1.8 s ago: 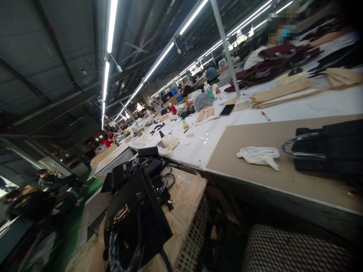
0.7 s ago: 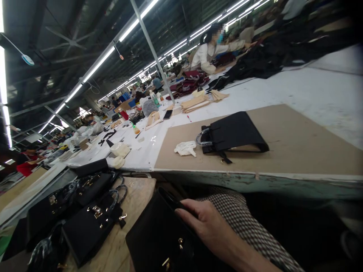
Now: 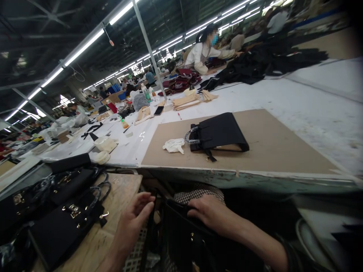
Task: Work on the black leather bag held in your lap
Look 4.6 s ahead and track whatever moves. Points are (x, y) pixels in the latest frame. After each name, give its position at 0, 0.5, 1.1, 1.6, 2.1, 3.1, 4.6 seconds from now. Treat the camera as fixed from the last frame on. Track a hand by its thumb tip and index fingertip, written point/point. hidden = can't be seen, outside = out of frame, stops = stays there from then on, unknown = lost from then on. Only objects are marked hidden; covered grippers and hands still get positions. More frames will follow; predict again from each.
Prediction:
black leather handbag with gold clasp: (190, 240) (198, 239) (198, 237) (199, 238) (199, 238) (201, 241) (199, 244)
left hand: (152, 203)/(151, 197) (183, 212)/(182, 203) (187, 208)/(183, 202) (187, 208)/(184, 201) (190, 207)/(192, 204) (192, 208)/(192, 211) (184, 210)/(185, 211)
right hand: (190, 211)/(195, 216) (195, 208)/(193, 203) (197, 207)/(196, 206) (197, 206)/(196, 207) (196, 205)/(194, 200) (200, 207)/(198, 215) (193, 207)/(199, 218)

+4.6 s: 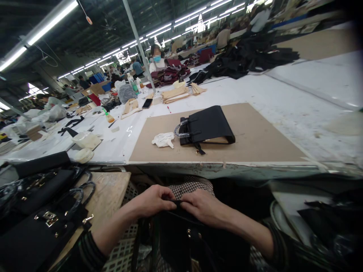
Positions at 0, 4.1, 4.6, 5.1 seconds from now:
black leather handbag with gold clasp: (190, 240) hidden (174, 259) (159, 246)

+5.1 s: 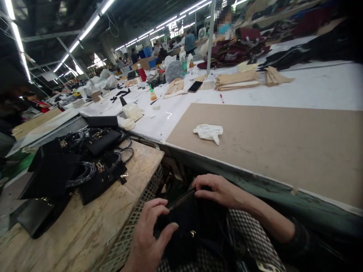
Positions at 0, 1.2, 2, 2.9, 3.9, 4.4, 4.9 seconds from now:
black leather handbag with gold clasp: (196, 234) (204, 234) (210, 234) (216, 232) (204, 236) outside outside
left hand: (170, 223)/(168, 214) (184, 207)/(179, 202) (195, 199)/(194, 203) (209, 203)/(209, 200) (216, 200)/(218, 199) (193, 225)/(205, 226) (227, 225)/(228, 219)
right hand: (195, 194)/(200, 196) (210, 195)/(214, 200) (207, 195)/(209, 197) (222, 193)/(225, 198) (225, 258)/(239, 213) outside/(285, 244) outside/(289, 254)

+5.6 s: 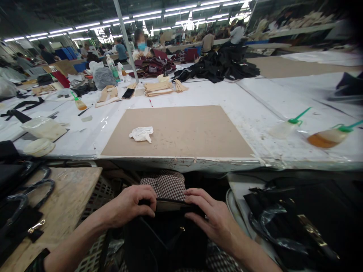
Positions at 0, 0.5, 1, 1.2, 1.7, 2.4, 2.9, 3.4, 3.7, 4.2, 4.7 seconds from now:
black leather handbag with gold clasp: (166, 239) (163, 243) (164, 243) (165, 238) (165, 235) (162, 243) (167, 246) (167, 254) (168, 230) (173, 223) (174, 224)
left hand: (157, 214)/(154, 215) (155, 220)/(150, 219) (154, 209)/(151, 210) (155, 204)/(151, 206) (154, 200)/(148, 200) (152, 211)/(153, 207) (157, 209)/(155, 206) (161, 215)/(160, 209) (138, 217)/(141, 200) (151, 198)/(152, 200) (154, 194)/(147, 205)
right hand: (190, 213)/(185, 205) (189, 217)/(185, 215) (187, 213)/(190, 221) (185, 206)/(194, 213) (184, 207)/(183, 199) (163, 213)/(179, 216) (185, 217)/(194, 232) (168, 232)/(166, 227) (162, 202)/(154, 205) (162, 198)/(155, 197) (160, 197)/(166, 204)

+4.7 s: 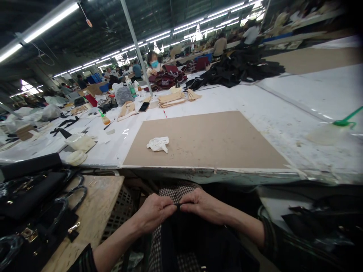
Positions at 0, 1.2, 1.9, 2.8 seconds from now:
black leather handbag with gold clasp: (199, 242) (175, 217) (196, 258) (200, 246)
left hand: (176, 208)/(169, 219) (167, 220)/(170, 194) (164, 216)/(168, 224) (168, 211)/(171, 219)
right hand: (182, 211)/(188, 219) (174, 221)/(171, 222) (185, 202)/(177, 202) (184, 180)/(185, 191)

